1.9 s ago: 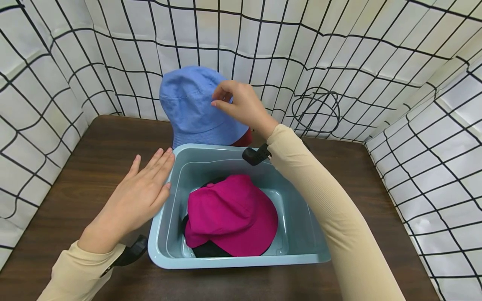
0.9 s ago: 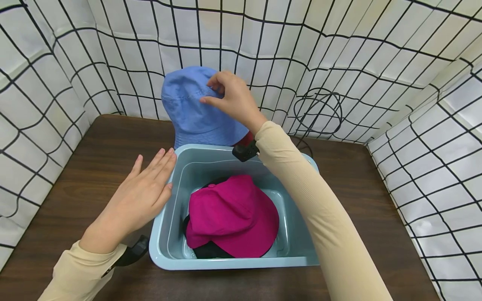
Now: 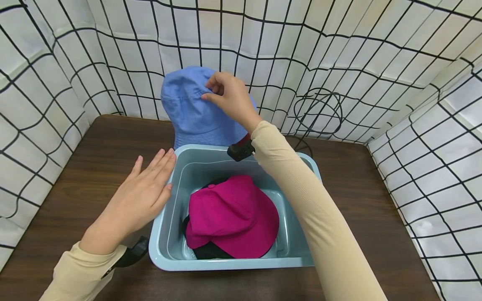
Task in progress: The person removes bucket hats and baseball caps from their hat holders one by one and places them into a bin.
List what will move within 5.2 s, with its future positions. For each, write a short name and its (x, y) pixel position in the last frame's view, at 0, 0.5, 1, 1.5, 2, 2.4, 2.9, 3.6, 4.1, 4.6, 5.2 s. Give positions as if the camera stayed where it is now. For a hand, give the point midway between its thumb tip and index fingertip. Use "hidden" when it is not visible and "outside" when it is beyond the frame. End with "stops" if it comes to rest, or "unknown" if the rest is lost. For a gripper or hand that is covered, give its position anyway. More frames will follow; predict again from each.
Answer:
blue bucket hat: (205, 106) (205, 106) (205, 103) (208, 96) (212, 90) (214, 99) (214, 103) (213, 108) (214, 110) (217, 110) (222, 114)
right hand: (196, 94) (197, 93) (202, 80) (209, 66) (220, 58) (230, 70) (216, 78) (226, 90) (214, 84) (224, 85) (220, 87)

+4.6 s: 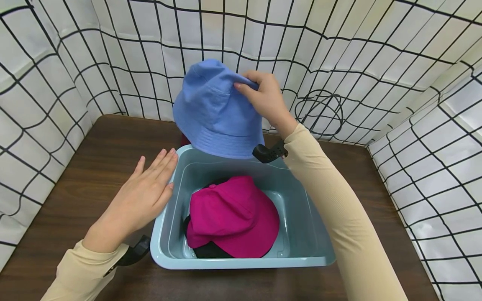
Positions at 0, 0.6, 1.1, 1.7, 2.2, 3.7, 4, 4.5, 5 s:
blue bucket hat: (219, 110) (224, 115) (226, 114) (240, 111) (243, 121) (250, 222) (248, 235) (249, 240) (247, 208)
right hand: (226, 86) (223, 88) (234, 82) (254, 73) (264, 85) (280, 176) (277, 189) (265, 190) (255, 170)

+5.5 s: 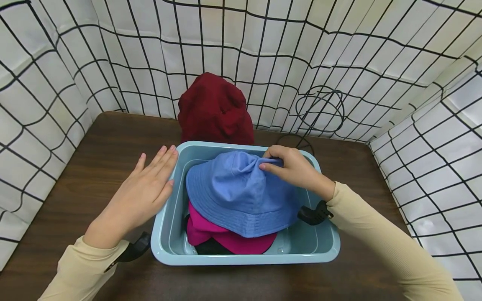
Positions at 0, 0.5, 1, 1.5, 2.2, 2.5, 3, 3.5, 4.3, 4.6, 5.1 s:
blue bucket hat: (242, 193) (240, 197) (240, 200) (248, 210) (239, 201) stops
right hand: (253, 167) (245, 176) (243, 181) (248, 186) (234, 173) (233, 172) (233, 171) (238, 170) (244, 156) (243, 150) (242, 138)

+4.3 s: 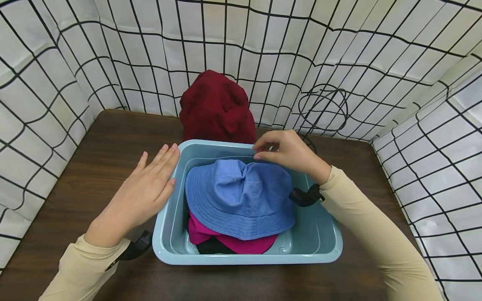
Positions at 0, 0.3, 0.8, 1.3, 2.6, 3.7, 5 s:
right hand: (246, 155) (246, 149) (244, 137) (238, 127) (223, 97) (205, 86) (206, 79)

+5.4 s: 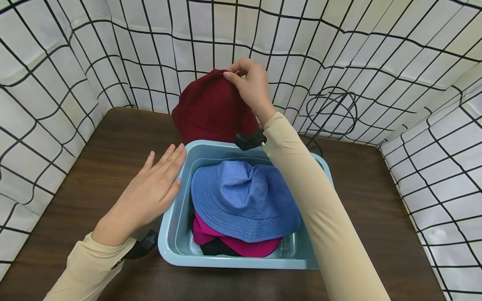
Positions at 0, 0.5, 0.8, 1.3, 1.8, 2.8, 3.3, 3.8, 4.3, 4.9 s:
dark red bucket hat: (217, 107) (215, 107) (219, 105) (226, 106) (228, 108) (236, 111) (240, 107) (237, 100) (237, 85) (244, 103)
right hand: (217, 75) (228, 75) (232, 73) (230, 71) (236, 81) (241, 87) (238, 73) (233, 60) (251, 41) (237, 67)

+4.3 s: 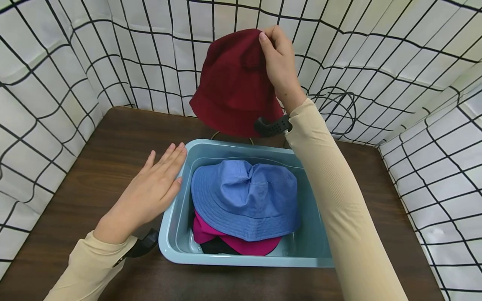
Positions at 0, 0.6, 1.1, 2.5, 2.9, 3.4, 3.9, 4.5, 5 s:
dark red bucket hat: (237, 84) (243, 102) (246, 105) (258, 109) (258, 133) (267, 186) (261, 210) (256, 197) (258, 200)
right hand: (251, 41) (237, 67) (240, 74) (267, 67) (275, 83) (288, 128) (273, 157) (261, 157) (257, 159)

